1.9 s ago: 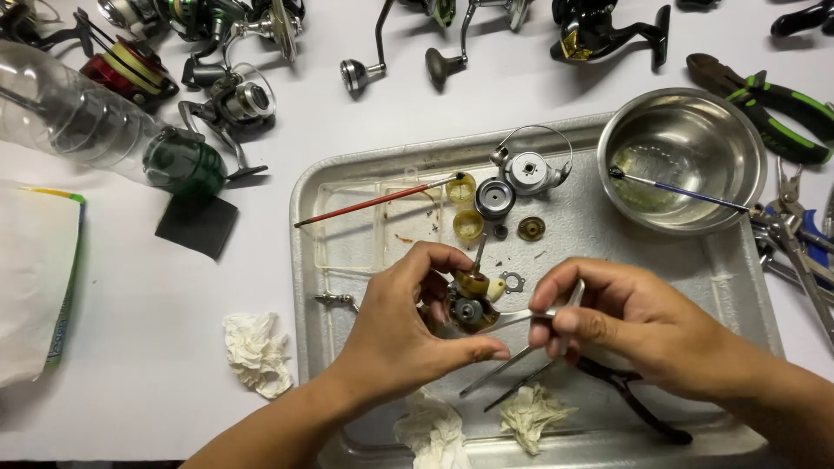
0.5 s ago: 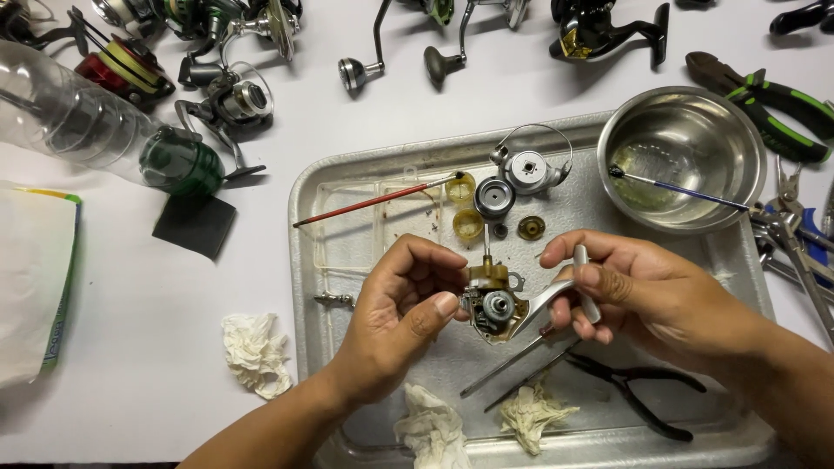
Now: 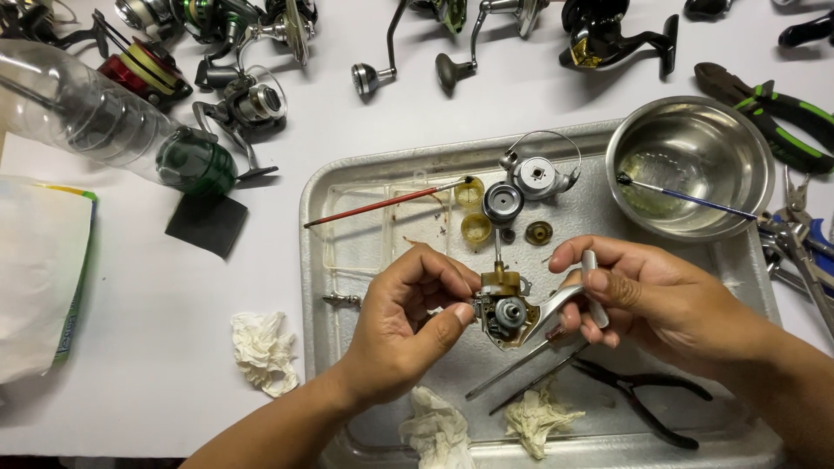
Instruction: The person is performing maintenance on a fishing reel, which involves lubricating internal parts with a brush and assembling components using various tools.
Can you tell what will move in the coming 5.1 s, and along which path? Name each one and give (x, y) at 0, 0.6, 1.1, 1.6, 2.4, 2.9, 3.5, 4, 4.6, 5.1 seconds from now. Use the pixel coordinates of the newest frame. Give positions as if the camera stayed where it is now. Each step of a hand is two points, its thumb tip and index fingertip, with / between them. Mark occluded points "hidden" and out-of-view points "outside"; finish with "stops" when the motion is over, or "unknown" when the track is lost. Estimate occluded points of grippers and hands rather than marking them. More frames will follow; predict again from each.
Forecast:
opened silver fishing reel body: (509, 311) (514, 316) (514, 318) (515, 318) (509, 306) (508, 305) (507, 296) (504, 284) stops
left hand: (467, 310)/(461, 297) (474, 318)/(464, 304) (475, 319)/(465, 305) (477, 321)/(466, 304) (477, 303)/(457, 292) (475, 303)/(442, 290) (477, 299)/(472, 283) (475, 298)/(476, 284) (478, 295)/(477, 284) (484, 303)/(484, 276)
right hand: (585, 276)/(554, 271) (584, 277)/(554, 270) (584, 275)/(549, 267) (581, 274)/(548, 265) (582, 272)/(558, 257) (582, 274)/(559, 258) (584, 304)/(571, 279) (581, 303)/(573, 299) (581, 302)/(575, 298) (579, 308)/(568, 290)

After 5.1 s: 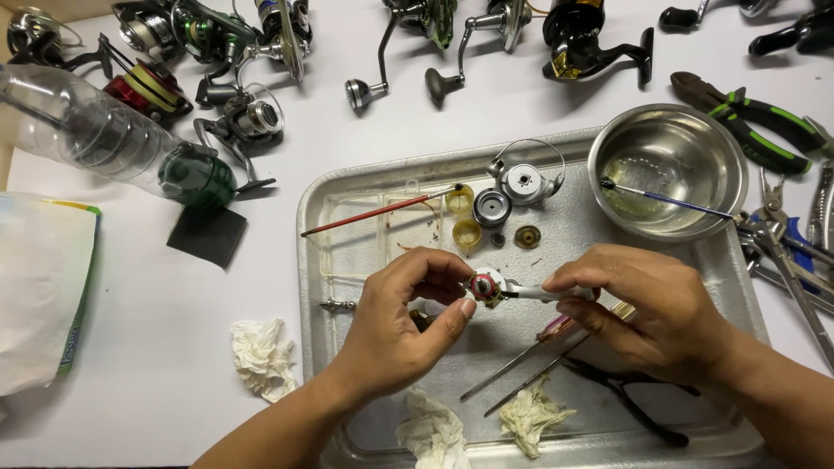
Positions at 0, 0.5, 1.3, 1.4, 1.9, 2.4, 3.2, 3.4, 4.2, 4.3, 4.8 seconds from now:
opened silver fishing reel body: (496, 288) (486, 296) (448, 269) (449, 275) (456, 312) (460, 312) (471, 316) stops
red-handled paintbrush: (383, 211) (383, 211) (383, 211) (383, 211) (372, 214) (381, 121) (650, 298) (646, 303) (643, 340) stops
left hand: (472, 303)/(472, 277) (492, 322)/(471, 286) (452, 283)/(431, 249) (455, 290)/(439, 253) (474, 325)/(462, 288) (471, 330)/(452, 294) (478, 336)/(459, 303) stops
right hand: (563, 306)/(552, 289) (540, 370)/(527, 347) (603, 222)/(595, 197) (562, 220)/(554, 199) (390, 211)/(389, 196) (412, 147)/(414, 129) (588, 305)/(619, 299) (577, 311)/(597, 303) (568, 333)/(590, 326) (570, 334)/(593, 328) (566, 340)/(589, 334)

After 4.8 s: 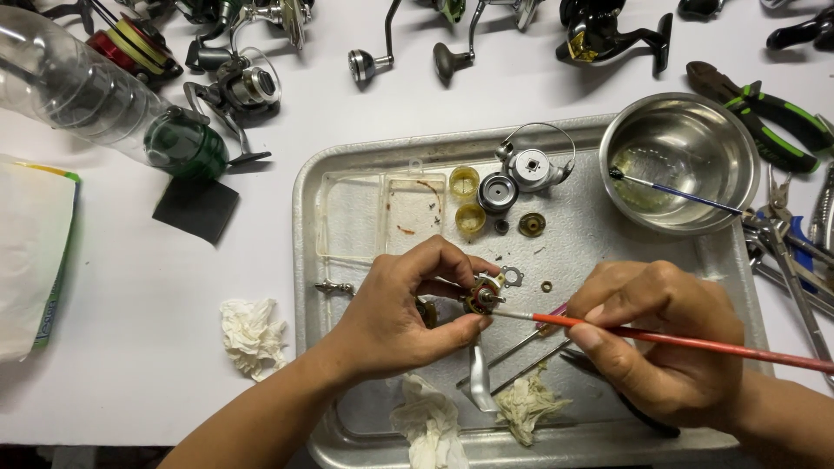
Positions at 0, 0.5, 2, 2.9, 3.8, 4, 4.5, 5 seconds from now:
opened silver fishing reel body: (480, 302) (479, 304) (472, 319) (477, 307) stops
red-handled paintbrush: (659, 339) (660, 318) (672, 269) (669, 311) (668, 372) (668, 378) (681, 330) (683, 270)
left hand: (485, 325)/(469, 290) (490, 324)/(472, 291) (490, 339)/(480, 304) (488, 328)/(477, 292) stops
right hand: (578, 331)/(603, 326) (587, 314)/(611, 307) (592, 294)/(591, 280) (586, 322)/(588, 307) (576, 345)/(578, 337) (576, 346)/(580, 338) (581, 326)/(588, 309) (595, 287)/(603, 275)

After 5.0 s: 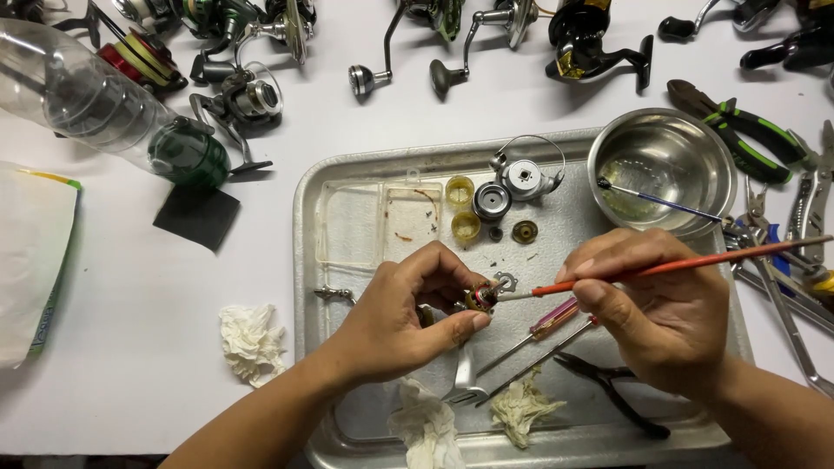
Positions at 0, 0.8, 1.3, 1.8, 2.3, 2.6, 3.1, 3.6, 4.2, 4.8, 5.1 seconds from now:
opened silver fishing reel body: (473, 305) (467, 326) (475, 318) (478, 313) (476, 315) (478, 315) (479, 315) (478, 325) (478, 328) (479, 328) (470, 313)
red-handled paintbrush: (662, 268) (667, 268) (665, 263) (668, 264) (661, 283) (663, 269) (661, 253) (657, 270) (651, 258) (648, 248) (640, 247)
left hand: (487, 322)/(473, 294) (486, 344)/(487, 322) (489, 336)/(486, 302) (488, 328)/(476, 297) (490, 331)/(480, 300) (487, 331)/(481, 298) (486, 333)/(478, 303) (484, 338)/(493, 309) (483, 343)/(493, 312) (479, 343)/(493, 310) (483, 329)/(472, 303)
right hand: (584, 288)/(591, 277) (595, 286)/(604, 275) (592, 284)/(595, 274) (592, 283)/(597, 272) (586, 302)/(590, 288) (589, 287)/(595, 276) (592, 269)/(598, 261) (581, 293)/(585, 283) (584, 280)/(590, 271) (595, 267)/(595, 262) (591, 260)/(594, 254)

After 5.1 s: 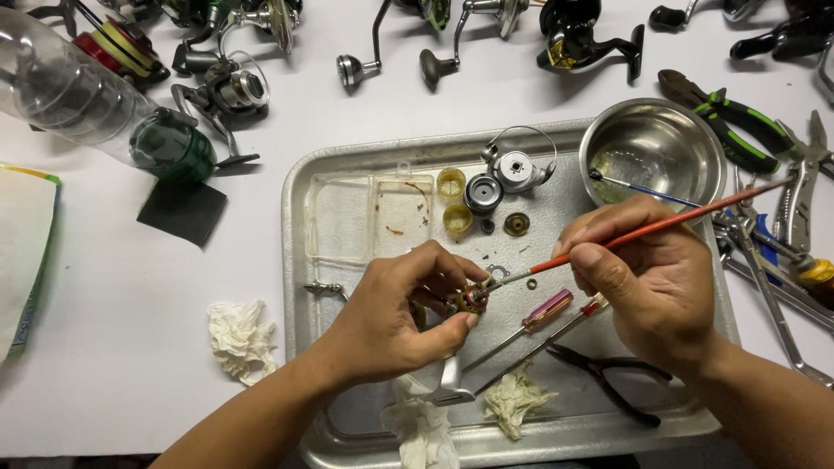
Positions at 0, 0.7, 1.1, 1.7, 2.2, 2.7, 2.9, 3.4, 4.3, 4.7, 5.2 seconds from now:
red-handled paintbrush: (631, 237) (643, 297) (654, 292) (647, 301) (636, 261) (632, 262) (636, 260) (630, 246) (640, 265) (668, 304) (653, 305)
right hand: (582, 251)/(585, 245) (557, 304)/(568, 293) (575, 298)/(583, 288) (571, 303)/(576, 291) (568, 276)/(573, 269) (563, 279)/(568, 269) (569, 272)/(577, 265) (572, 262)/(577, 255) (570, 278)/(577, 271) (575, 303)/(580, 291) (559, 312)/(565, 302)

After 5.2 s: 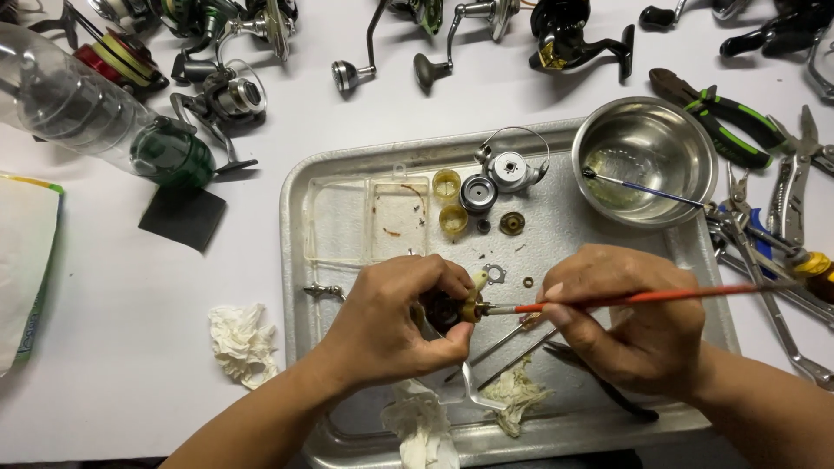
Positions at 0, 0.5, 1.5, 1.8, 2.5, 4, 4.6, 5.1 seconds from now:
opened silver fishing reel body: (451, 313) (455, 316) (455, 316) (460, 307) (458, 297) (442, 276) (454, 288) (468, 290)
red-handled paintbrush: (641, 298) (631, 248) (616, 247) (643, 224) (650, 290) (653, 280) (611, 278) (625, 233)
left hand: (466, 330)/(464, 301) (468, 336)/(468, 312) (468, 337)/(467, 309) (470, 322)/(474, 281) (465, 313)/(457, 284) (448, 280)/(431, 241) (445, 277)/(430, 253) (441, 278)/(439, 252)
right hand: (550, 307)/(556, 297) (567, 275)/(568, 266) (556, 277)/(560, 264) (586, 242)/(593, 230) (572, 298)/(596, 283) (628, 291)/(587, 282) (547, 294)/(574, 270) (565, 246)/(588, 229)

